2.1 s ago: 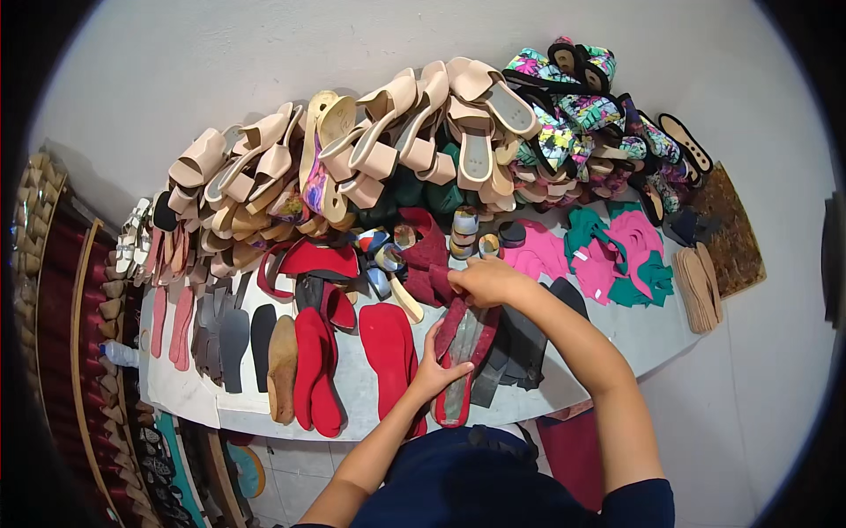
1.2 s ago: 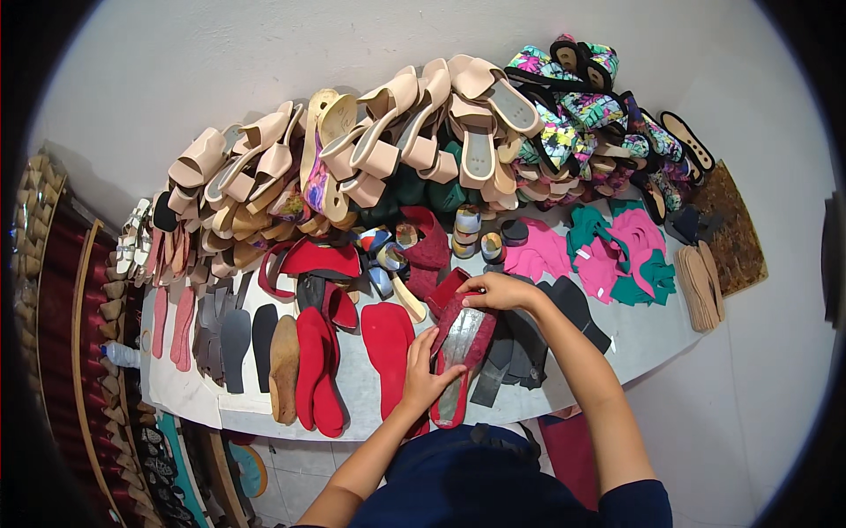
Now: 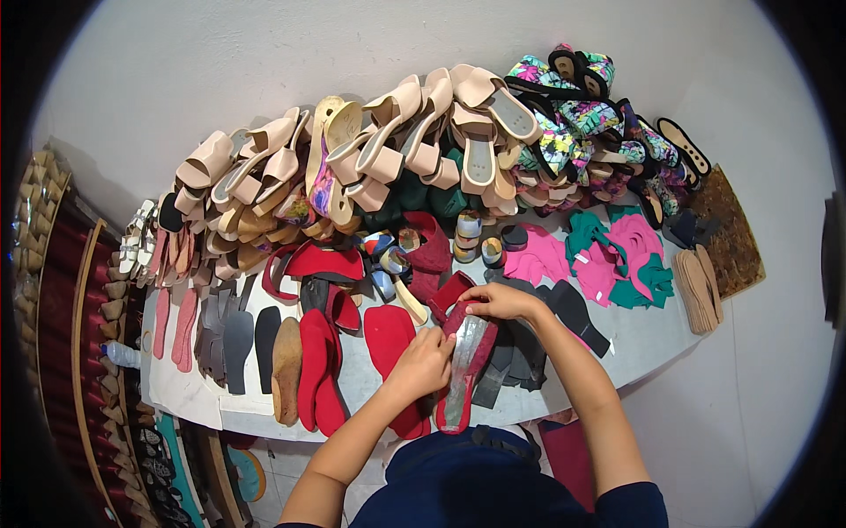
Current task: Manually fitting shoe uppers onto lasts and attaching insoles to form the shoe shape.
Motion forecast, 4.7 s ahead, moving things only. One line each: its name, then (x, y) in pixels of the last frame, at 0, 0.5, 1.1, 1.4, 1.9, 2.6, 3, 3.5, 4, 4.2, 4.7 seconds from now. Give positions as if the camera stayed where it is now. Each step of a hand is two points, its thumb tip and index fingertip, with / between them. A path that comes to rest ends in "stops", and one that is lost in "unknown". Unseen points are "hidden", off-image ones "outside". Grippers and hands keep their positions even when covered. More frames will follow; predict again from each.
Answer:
left hand: (444, 357)/(456, 335) (461, 323)/(453, 315) (451, 326)/(443, 313) (454, 341)/(443, 318) (471, 354)/(441, 321) (479, 358)/(445, 322) (482, 358)/(449, 323) (478, 353)/(453, 322) (460, 339)/(455, 327) (462, 352)/(449, 329) (468, 368)/(461, 348)
right hand: (467, 312)/(459, 300) (464, 314)/(462, 303) (470, 283)/(457, 290) (482, 280)/(465, 292) (475, 293)/(484, 305) (460, 286)/(474, 290) (471, 278)/(480, 286) (478, 275)/(490, 284) (474, 275)/(485, 284) (482, 270)/(486, 283) (570, 289)/(576, 281)

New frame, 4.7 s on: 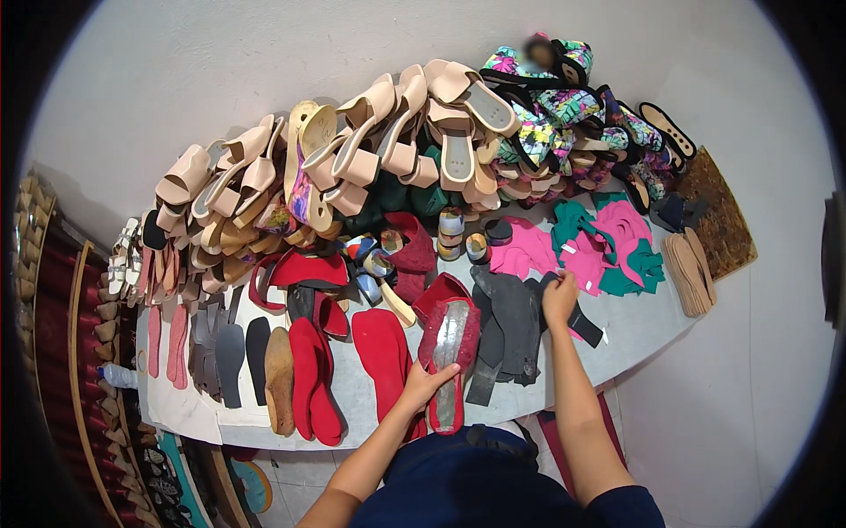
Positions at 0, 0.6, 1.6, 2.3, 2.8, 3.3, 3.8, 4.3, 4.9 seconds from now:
black outsole: (576, 317) (572, 308) (539, 298) (496, 330) (446, 359) (444, 359) (446, 362) stops
left hand: (458, 367)/(449, 348) (452, 366)/(443, 349) (402, 351)/(434, 344) (404, 350)/(438, 345) (405, 350)/(436, 344) (414, 354)/(436, 347) (421, 355)/(443, 350) (437, 360)/(436, 345) (458, 368)/(443, 342)
right hand: (556, 280)/(562, 272) (538, 308)/(548, 293) (561, 289)/(562, 275) (521, 319)/(525, 304) (467, 336)/(462, 307) (461, 336)/(465, 305) (464, 334)/(464, 317) (466, 334)/(473, 302) (433, 285)/(443, 274)

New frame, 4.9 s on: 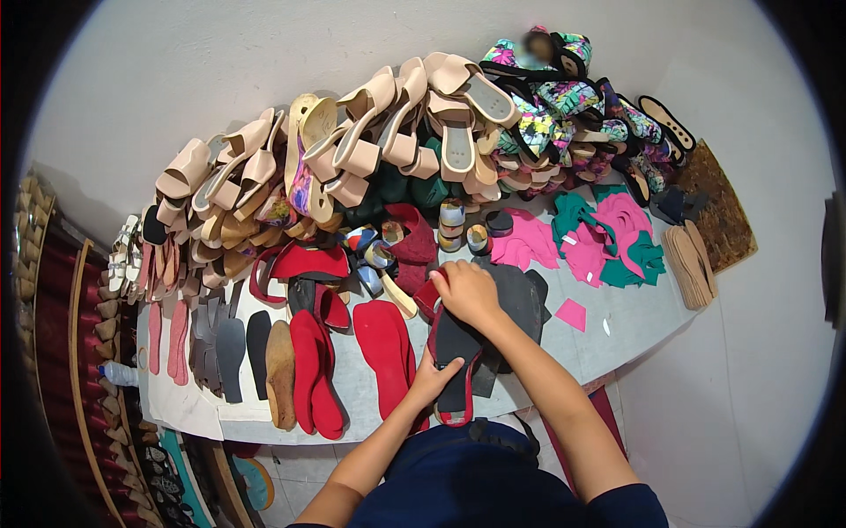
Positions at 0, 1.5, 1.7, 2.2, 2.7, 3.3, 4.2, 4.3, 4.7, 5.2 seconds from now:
left hand: (461, 360)/(446, 334) (465, 365)/(423, 347) (470, 368)/(435, 349) unknown
right hand: (437, 275)/(447, 265) (417, 281)/(445, 294) (425, 274)/(447, 293) (432, 264)/(450, 291) (428, 267)/(451, 291) (443, 250)/(452, 285) (432, 290)/(450, 292) (439, 288)/(456, 294) (438, 286)/(455, 294) (436, 284)/(450, 292)

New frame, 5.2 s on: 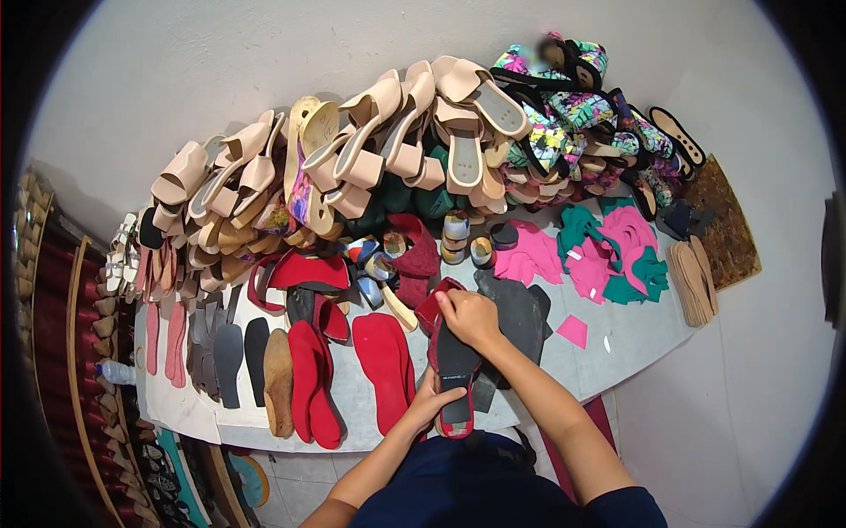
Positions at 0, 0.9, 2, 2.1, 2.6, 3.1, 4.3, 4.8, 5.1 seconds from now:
red sandal with maroon strap: (453, 370) (452, 366) (435, 348) (434, 347) (431, 346) (425, 345) (431, 330) (433, 338) (457, 331)
wooden shoe last: hidden hidden (448, 408) (447, 407) (443, 405) (451, 399) (454, 380) (450, 379) (470, 363)
black outsole: (456, 363) (455, 356) (446, 337) (445, 337) (441, 335) (436, 336) hidden hidden hidden
patterned block heel: (481, 249) (506, 298) (477, 393) (476, 393) (472, 393) (474, 381) (477, 343) (477, 344) hidden
left hand: (465, 390)/(451, 362) (462, 385)/(452, 357) (460, 366)/(427, 334) (458, 365)/(423, 335) (453, 362)/(409, 336) (456, 362)/(402, 343) (460, 361)/(422, 344) (454, 371)/(421, 352) (446, 363)/(435, 342)
right hand: (438, 298)/(452, 306) (522, 296)/(497, 287) (475, 409)/(472, 386) (476, 407)/(473, 383) (475, 408)/(470, 382) (459, 425)/(472, 376) (460, 407)/(472, 356) (454, 409)/(471, 353) (472, 403)/(481, 341)

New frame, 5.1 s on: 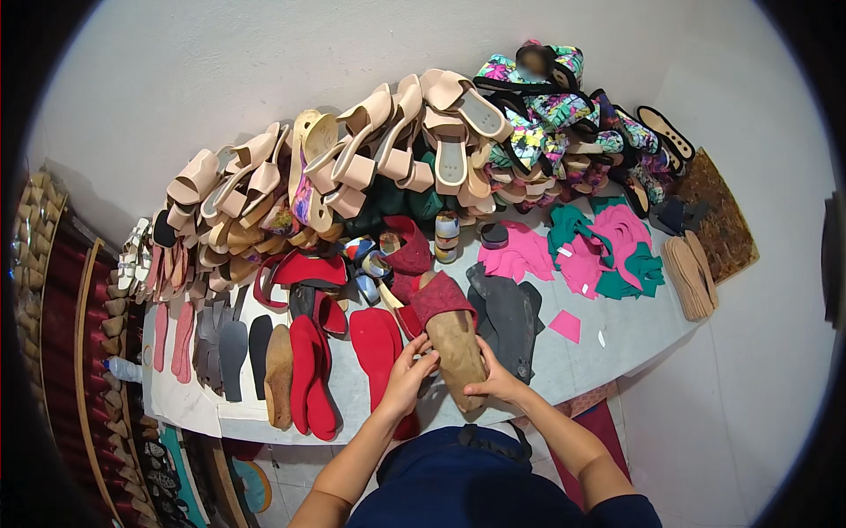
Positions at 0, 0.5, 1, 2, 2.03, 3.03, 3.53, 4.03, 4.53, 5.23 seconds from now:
red sandal with maroon strap: (446, 323) (448, 320) (433, 329) (406, 322) (404, 325) (390, 350) (374, 364) (378, 365) (443, 362) (453, 357)
wooden shoe last: (457, 352) (459, 354) (448, 361) (443, 359) (448, 361) (567, 300) stops
patterned block heel: hidden hidden hidden hidden hidden (463, 356) (453, 397) (455, 407) hidden hidden
left hand: (434, 352)/(426, 335) (390, 308)/(413, 300) (387, 294)/(435, 287) (371, 285)/(405, 272) (366, 283)/(400, 269) (345, 299)/(374, 275) (326, 314)/(352, 288) (335, 314)/(363, 291) (410, 305)/(452, 304) (431, 316)/(436, 310)
right hand: (461, 393)/(471, 335) (489, 386)/(458, 350) (479, 396)/(446, 362) (478, 402)/(466, 349) (488, 403)/(469, 353) (475, 353)/(497, 333) (470, 403)/(453, 395) (469, 417)/(449, 389) (453, 404)/(449, 396) (465, 393)/(462, 387)

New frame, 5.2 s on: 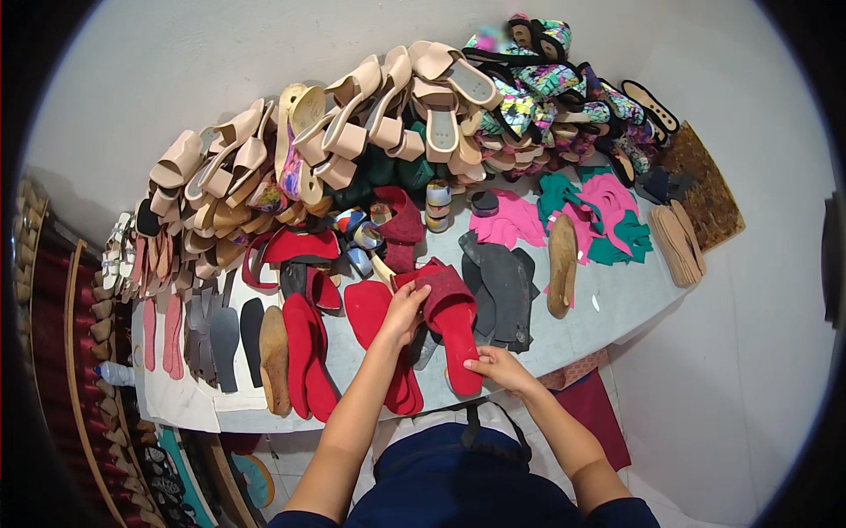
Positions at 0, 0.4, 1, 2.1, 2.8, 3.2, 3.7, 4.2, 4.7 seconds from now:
red sandal with maroon strap: (452, 326) (444, 329) (451, 314) (469, 291) (442, 332) (441, 329) stops
left hand: (427, 285)/(432, 279) (414, 299)/(409, 288) (421, 276)/(418, 265) (444, 254)/(442, 242) (419, 302)/(417, 289) (421, 305)/(421, 294) (427, 310)/(422, 292) (422, 314)/(416, 305) (461, 376)/(453, 369)
right hand: (467, 362)/(462, 356) (463, 374)/(462, 366) (472, 348)/(467, 340) (479, 330)/(473, 322) (460, 361)/(454, 356) (458, 366)/(460, 355) (459, 370)/(464, 357) (456, 371)/(470, 350) (459, 369)/(457, 363)

